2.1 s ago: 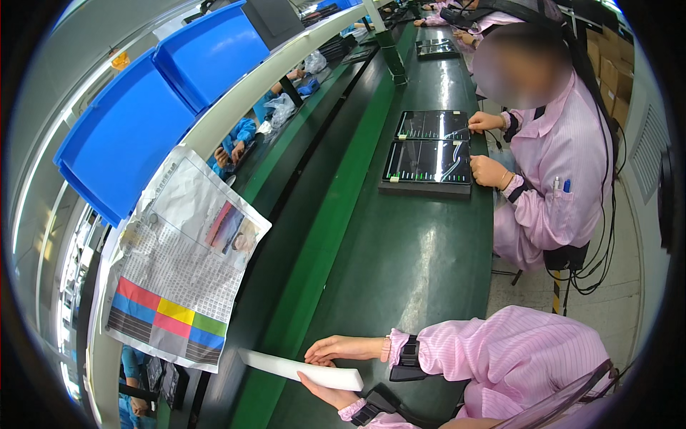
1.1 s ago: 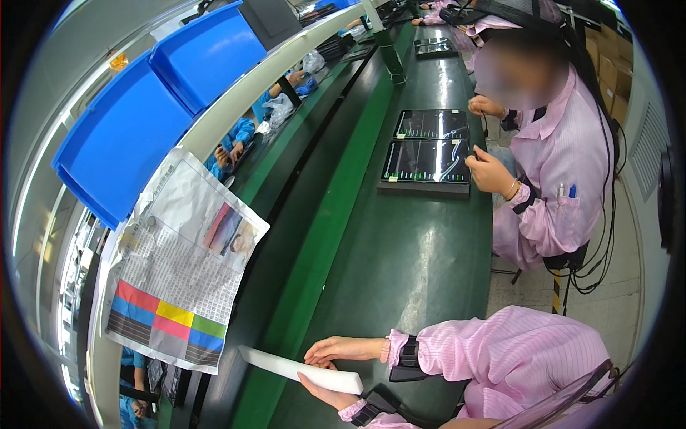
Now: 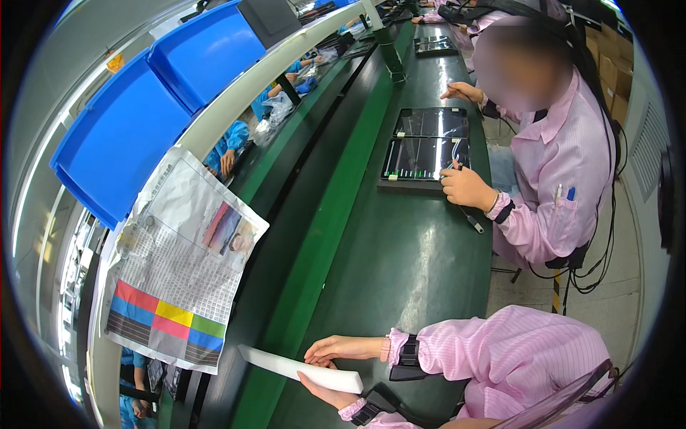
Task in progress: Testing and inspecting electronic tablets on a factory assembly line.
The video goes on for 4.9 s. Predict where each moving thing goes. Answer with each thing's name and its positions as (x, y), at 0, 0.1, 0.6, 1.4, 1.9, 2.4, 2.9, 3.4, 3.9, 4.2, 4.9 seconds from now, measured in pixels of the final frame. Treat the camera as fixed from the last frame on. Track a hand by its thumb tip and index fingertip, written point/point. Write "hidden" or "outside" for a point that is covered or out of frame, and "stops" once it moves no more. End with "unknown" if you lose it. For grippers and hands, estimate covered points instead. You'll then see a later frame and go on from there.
white foam strip: (302, 371) (302, 371) (302, 371) (338, 406) (334, 404) (327, 428) stops
black tablet: (426, 159) (426, 159) (426, 159) (364, 285) (349, 319) (358, 390) stops
black tablet: (431, 122) (431, 122) (431, 122) (393, 224) (391, 257) (390, 326) (395, 321) stops
black foam tray: (428, 144) (428, 144) (428, 144) (376, 259) (371, 290) (379, 357) (385, 354) stops
left hand: (298, 378)/(312, 367) (298, 377)/(312, 368) (297, 376)/(311, 365) (358, 417)/(337, 415) (372, 381)/(345, 375) outside (362, 427)/(326, 424) (356, 419)/(320, 415) (359, 417)/(323, 414) (359, 416)/(324, 412) (363, 410)/(323, 408)
right hand: (315, 355)/(307, 360) (314, 355)/(306, 359) (315, 355)/(306, 359) (387, 190)/(394, 176) (388, 219)/(401, 218) (396, 297)/(395, 275) (387, 341)/(369, 312) (402, 335)/(384, 304) unknown

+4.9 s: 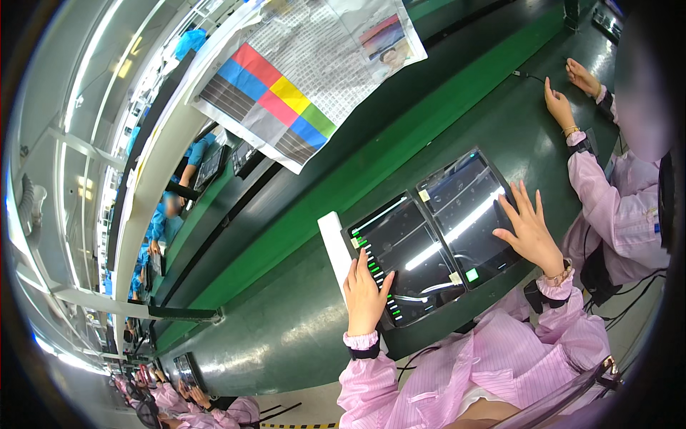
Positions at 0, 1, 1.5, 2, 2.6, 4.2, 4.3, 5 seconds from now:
black tablet: (405, 258) (407, 256) (406, 258) (389, 256) (397, 258) (331, 137) (331, 137) (361, 194)
left hand: (393, 279)/(362, 257) (373, 280)/(370, 284) (367, 278)/(381, 272) (344, 292)/(356, 282) (342, 293)/(356, 279) (353, 232)/(351, 227) (353, 232)/(351, 227) (335, 226)/(330, 215)

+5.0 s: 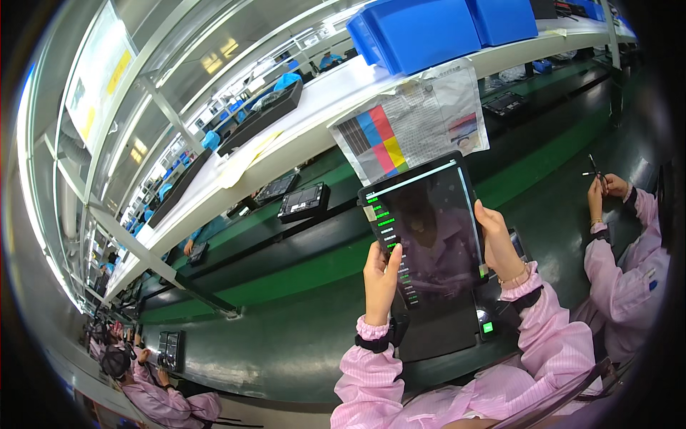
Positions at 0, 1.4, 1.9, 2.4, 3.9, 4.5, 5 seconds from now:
white foam strip: (376, 321) (376, 321) (376, 321) (376, 321) (376, 321) (372, 309) (456, 283)
black tablet: (423, 234) (428, 246) (424, 247) (422, 246) (433, 298) stops
left hand: (399, 251)/(396, 243) (424, 335)/(421, 331) (420, 335)/(416, 332) (417, 336)/(414, 337) (387, 342)/(379, 325) (393, 356)/(387, 329) (473, 337)/(473, 312)
right hand: (482, 203)/(460, 212) (512, 227)/(479, 241) (510, 227)/(475, 240) (510, 226)/(475, 237) (458, 264)/(447, 273) (503, 265)/(498, 254) (514, 316)/(516, 300)

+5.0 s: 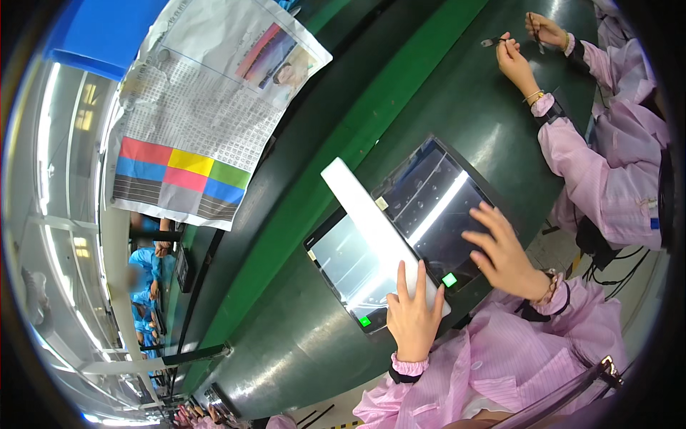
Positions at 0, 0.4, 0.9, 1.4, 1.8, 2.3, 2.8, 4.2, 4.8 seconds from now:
black tablet: (437, 209) (437, 209) (437, 209) (437, 209) (444, 209) (449, 202) (469, 211) (375, 272) (372, 271)
left hand: (435, 295)/(422, 270) (383, 332)/(352, 325) (387, 337)/(368, 336) (386, 336)/(365, 336) (384, 333)/(354, 329) (389, 330)/(357, 325) (388, 328)/(359, 323) (365, 341)/(385, 309) (363, 333)/(382, 303)
right hand: (478, 257)/(472, 238) (459, 302)/(443, 280) (454, 301)/(439, 279) (462, 293)/(447, 272) (506, 229)/(507, 196) (504, 176)/(508, 185) (529, 196)/(530, 205) (447, 278)/(429, 260) (385, 229)/(365, 225)

